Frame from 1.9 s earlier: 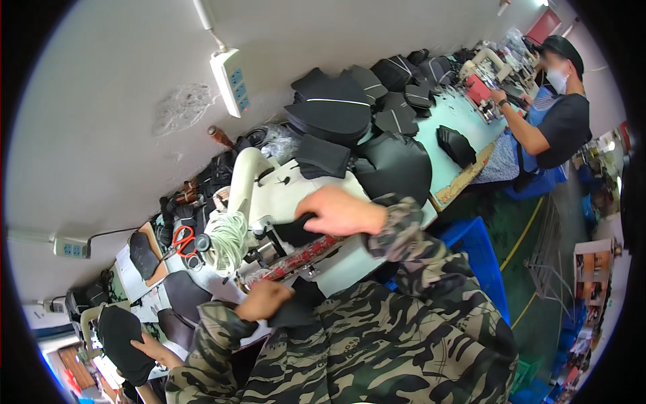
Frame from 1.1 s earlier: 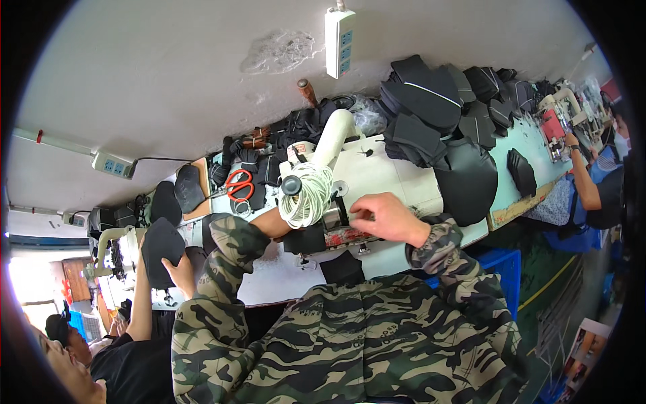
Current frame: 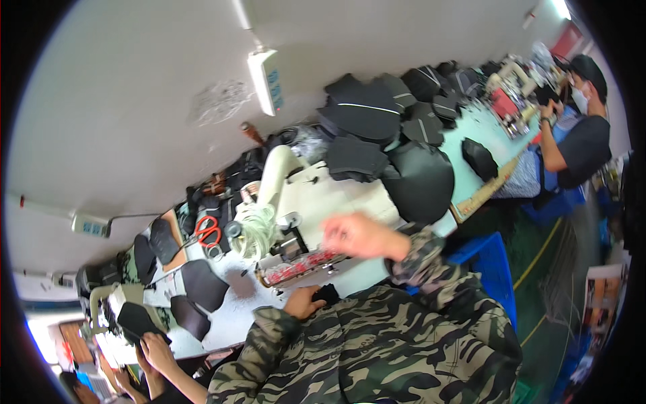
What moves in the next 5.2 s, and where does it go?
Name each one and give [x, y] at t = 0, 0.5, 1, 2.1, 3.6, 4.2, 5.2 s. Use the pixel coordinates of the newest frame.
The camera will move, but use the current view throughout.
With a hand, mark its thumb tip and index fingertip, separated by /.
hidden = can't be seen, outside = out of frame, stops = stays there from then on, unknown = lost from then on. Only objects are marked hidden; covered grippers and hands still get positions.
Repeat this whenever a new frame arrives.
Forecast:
bunch of black leather pieces: [325, 296] [316, 305] [280, 295] [274, 275] [276, 270] [284, 268] [313, 256]
left hand: [326, 304]/[321, 291] [313, 291]/[307, 291] [280, 277]/[271, 287] [266, 266]/[272, 253] [267, 268]/[276, 251] [266, 269]/[275, 251] [261, 271]/[268, 255]
right hand: [325, 248]/[324, 235] [320, 310]/[320, 296] [310, 305]/[313, 304] [316, 252]/[308, 246] [309, 249]/[300, 238] [315, 249]/[304, 240] [327, 248]/[322, 236]

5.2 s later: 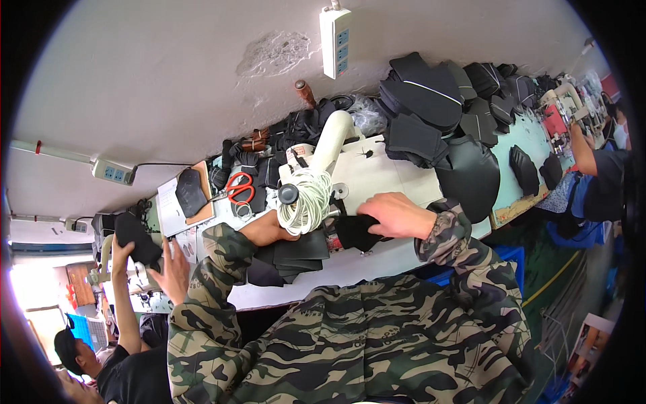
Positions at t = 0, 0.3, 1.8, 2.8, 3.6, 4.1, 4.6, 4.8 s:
bunch of black leather pieces: [353, 232] [365, 227] [346, 286] [338, 276] [350, 244] [352, 216] [357, 225] [356, 231]
left hand: [296, 239]/[305, 222] [290, 229]/[296, 213] [345, 284]/[347, 279] [335, 265]/[336, 263] [301, 229]/[310, 217] [336, 271]/[334, 273] [298, 238]/[301, 223] [301, 230]/[309, 214]
right hand: [370, 227]/[367, 213] [382, 229]/[378, 212] [358, 285]/[357, 279] [351, 278]/[351, 272] [368, 243]/[362, 229] [363, 214]/[359, 198] [372, 235]/[371, 221] [372, 237]/[367, 223]

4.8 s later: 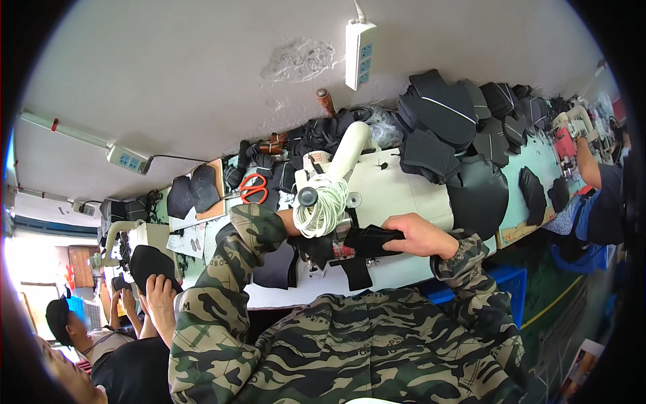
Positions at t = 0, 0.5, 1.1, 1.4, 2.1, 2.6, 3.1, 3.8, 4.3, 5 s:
bunch of black leather pieces: [371, 241] [360, 236] [363, 233] [374, 235] [350, 273] [344, 275] [345, 282] [370, 259] [373, 254] [362, 230]
left hand: [318, 237]/[327, 222] [326, 231]/[333, 222] [236, 219]/[237, 216] [203, 221]/[204, 221] [323, 250]/[328, 255] [328, 276]/[327, 267] [318, 251]/[318, 255] [302, 238]/[302, 245] [321, 230]/[321, 227] [335, 224]/[337, 224]
right hand: [387, 248]/[383, 235] [377, 240]/[364, 225] [377, 236]/[369, 220] [391, 236]/[383, 222] [365, 281]/[354, 267] [357, 285]/[350, 273] [351, 286]/[347, 273] [377, 263]/[373, 251] [382, 258]/[376, 245] [368, 232]/[356, 217]

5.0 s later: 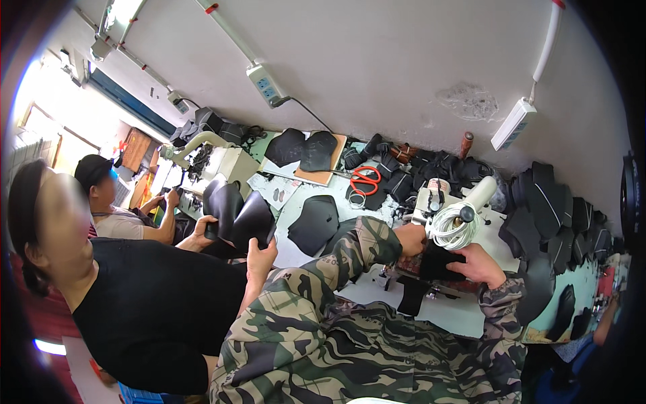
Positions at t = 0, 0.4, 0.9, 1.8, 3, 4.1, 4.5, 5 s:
bunch of black leather pieces: [440, 264] [481, 266] [475, 273] [528, 222] hidden hidden hidden hidden
small bunch of black leather pieces: [412, 298] [412, 298] [412, 298] [412, 298] [412, 298] [427, 273] [406, 274] [400, 300]
left hand: [422, 247]/[422, 247] [469, 283]/[479, 250] [454, 284]/[454, 253] [396, 299]/[386, 280] [381, 298]/[378, 291] [390, 269]/[391, 262] [397, 275]/[402, 265] [393, 300]/[392, 293]
right hand: [450, 267]/[447, 250] [479, 270]/[484, 258] [474, 280]/[480, 267] [451, 309]/[448, 303] [413, 305]/[414, 297] [441, 285]/[441, 275] [415, 290]/[412, 285] [404, 305]/[402, 300]

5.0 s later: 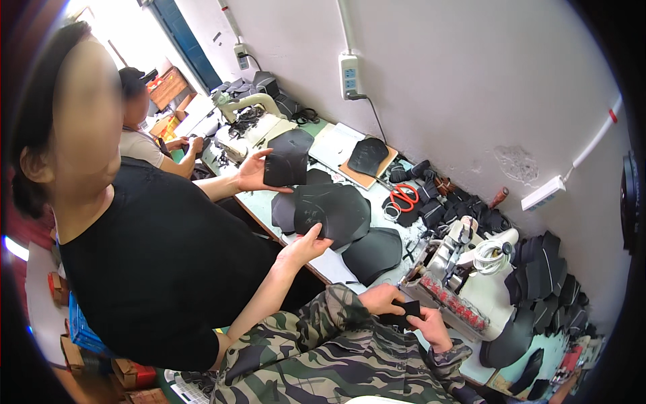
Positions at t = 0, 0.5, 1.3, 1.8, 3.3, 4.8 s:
small bunch of black leather pieces: [406, 313] [371, 303] [350, 301] [357, 304] [360, 297] [419, 281]
large glossy black leather panel: [329, 213] [329, 213] [309, 196] [298, 206] hidden hidden
left hand: [401, 311]/[400, 304] [368, 303]/[363, 301] [346, 301]/[344, 301] [353, 305]/[351, 302] [355, 297]/[353, 295] [421, 264]/[427, 258]
right hand: [407, 319]/[405, 314] [346, 192]/[350, 184] [330, 185]/[330, 185] [333, 205]/[330, 199] [332, 209]/[336, 200] [446, 285]/[454, 278]

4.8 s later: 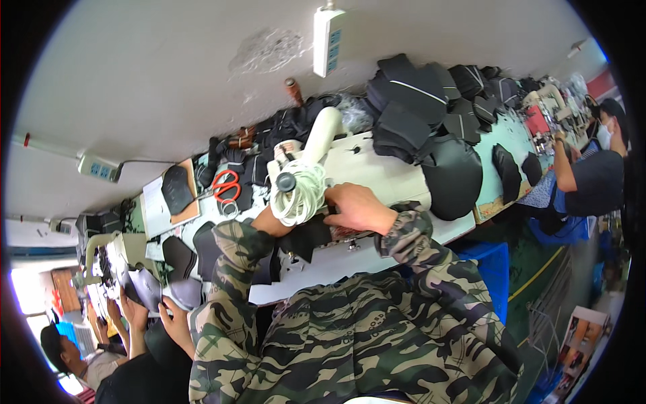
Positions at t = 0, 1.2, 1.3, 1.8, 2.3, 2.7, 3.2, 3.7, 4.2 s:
thick stack of black leather pieces: [401, 132] [401, 132] [401, 132] [401, 132] [401, 132] [384, 131] [370, 123] [374, 140] [368, 174]
small bunch of black leather pieces: [307, 236] [342, 235] [343, 235] [339, 244] [323, 225] [387, 121] hidden hidden hidden
left hand: [294, 222]/[295, 210] [286, 223]/[286, 203] [285, 222]/[286, 204] [285, 226]/[285, 221] [296, 217]/[296, 220] [370, 217]/[364, 203] [375, 120]/[359, 121] [374, 139]/[383, 137] [369, 172]/[336, 153]
right hand: [329, 218]/[331, 203] [353, 227]/[348, 221] [353, 226]/[348, 220] [352, 237]/[346, 231] [333, 217]/[325, 207] [393, 140]/[397, 122] [382, 138]/[391, 132] [379, 159]/[398, 130] [379, 204]/[382, 142]

